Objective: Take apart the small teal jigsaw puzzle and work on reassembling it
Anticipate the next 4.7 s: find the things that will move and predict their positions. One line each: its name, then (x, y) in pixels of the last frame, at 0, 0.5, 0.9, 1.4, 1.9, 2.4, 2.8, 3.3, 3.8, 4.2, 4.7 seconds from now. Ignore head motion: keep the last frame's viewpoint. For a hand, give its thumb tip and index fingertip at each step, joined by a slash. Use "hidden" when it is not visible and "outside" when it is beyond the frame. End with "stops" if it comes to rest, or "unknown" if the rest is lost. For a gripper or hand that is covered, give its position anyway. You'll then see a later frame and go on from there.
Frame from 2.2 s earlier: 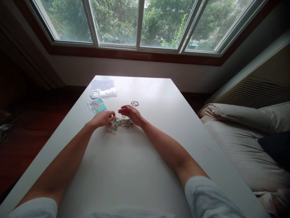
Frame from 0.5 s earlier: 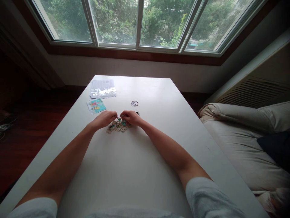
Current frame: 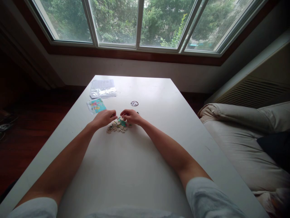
left hand: (117, 118)/(114, 119) (116, 117)/(114, 121) (117, 119)/(113, 120) (113, 117)/(114, 117) (112, 127)/(112, 120) (112, 126)/(114, 124) (112, 125)/(112, 126) (116, 121)/(112, 124) (113, 120)/(112, 123) (115, 119)/(112, 122) (116, 119)/(111, 123)
right hand: (123, 117)/(121, 117) (123, 114)/(121, 112) (124, 115)/(124, 115) (120, 128)/(121, 119) (124, 121)/(121, 121) (122, 119)/(121, 119) (121, 117)/(123, 119) (121, 119)/(122, 119) (124, 122)/(124, 123) (125, 124)/(122, 123) (126, 122)/(122, 123)

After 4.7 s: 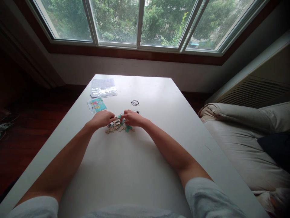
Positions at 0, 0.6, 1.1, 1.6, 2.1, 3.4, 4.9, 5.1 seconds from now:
left hand: (116, 119)/(111, 123) (116, 120)/(113, 121) (117, 120)/(113, 121) (117, 121)/(113, 121) (116, 121)/(113, 121) (121, 120)/(121, 118) stops
right hand: (127, 122)/(122, 122) (126, 123)/(123, 121) (126, 122)/(121, 121) (126, 121)/(122, 119) (125, 119)/(124, 119) stops

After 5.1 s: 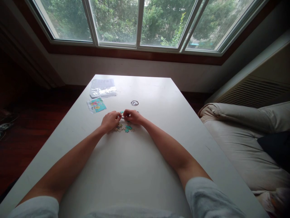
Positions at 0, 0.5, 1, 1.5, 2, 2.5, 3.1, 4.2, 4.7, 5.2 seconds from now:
left hand: (120, 117)/(121, 118) (121, 117)/(121, 118) (118, 116)/(118, 117) (115, 119)/(113, 116) (116, 120)/(117, 116) (114, 117)/(115, 118) (114, 115)/(112, 118) (113, 118)/(112, 119) (113, 119)/(109, 120) (113, 131)/(114, 118)
right hand: (126, 119)/(125, 117) (126, 117)/(124, 116) (125, 117)/(123, 116) (121, 122)/(118, 116) (122, 119)/(120, 119) (124, 117)/(121, 117) (120, 121)/(120, 119) (121, 117)/(123, 118) (126, 113)/(125, 114) (127, 131)/(127, 120)

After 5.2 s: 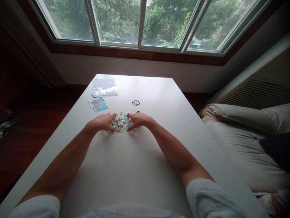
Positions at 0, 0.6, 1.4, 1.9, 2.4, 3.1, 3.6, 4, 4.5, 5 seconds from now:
left hand: (114, 131)/(116, 117) (116, 123)/(117, 120) (111, 129)/(108, 128) (118, 121)/(113, 122) (127, 125)/(124, 113) (125, 119)/(126, 116) (130, 125)/(129, 114) (129, 122)/(131, 118) (128, 121)/(128, 120) (128, 119)/(123, 123)
right hand: (128, 131)/(128, 120) (127, 121)/(126, 119) (127, 122)/(130, 122) (122, 119)/(120, 113) (133, 104)/(129, 106) (129, 110)/(128, 111) (133, 106)/(130, 107) stops

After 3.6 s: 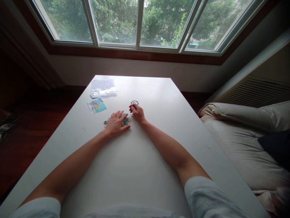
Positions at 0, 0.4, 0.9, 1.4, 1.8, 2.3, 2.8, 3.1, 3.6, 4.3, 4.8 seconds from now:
left hand: (129, 126)/(128, 115) (128, 123)/(130, 119) (127, 122)/(127, 121) (127, 120)/(122, 124) (117, 114)/(119, 116) (117, 114)/(119, 114) (121, 116)/(122, 114) (120, 117)/(120, 115) (131, 125)/(133, 120) (125, 130)/(123, 116) (129, 122)/(126, 114)
right hand: (132, 107)/(129, 108) (131, 107)/(129, 108) (131, 107)/(129, 109) (130, 108)/(128, 109) (130, 108)/(128, 109) (130, 109)/(128, 110) (126, 115)/(124, 116) (129, 110)/(127, 111) (134, 106)/(131, 108) (128, 112)/(127, 110) (143, 107)/(141, 108)

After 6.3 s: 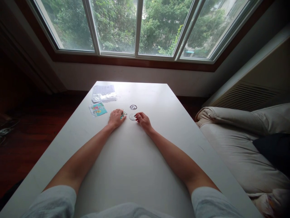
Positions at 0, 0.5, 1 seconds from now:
left hand: (125, 116)/(124, 113) (123, 114)/(124, 112) (115, 107)/(117, 110)
right hand: (138, 114)/(136, 116) (130, 120)/(129, 115) (120, 119)/(120, 110)

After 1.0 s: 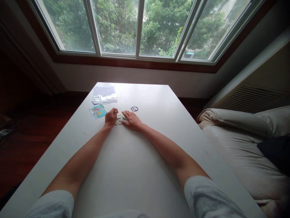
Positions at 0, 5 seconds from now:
left hand: (116, 110)/(118, 113) (124, 120)/(123, 115)

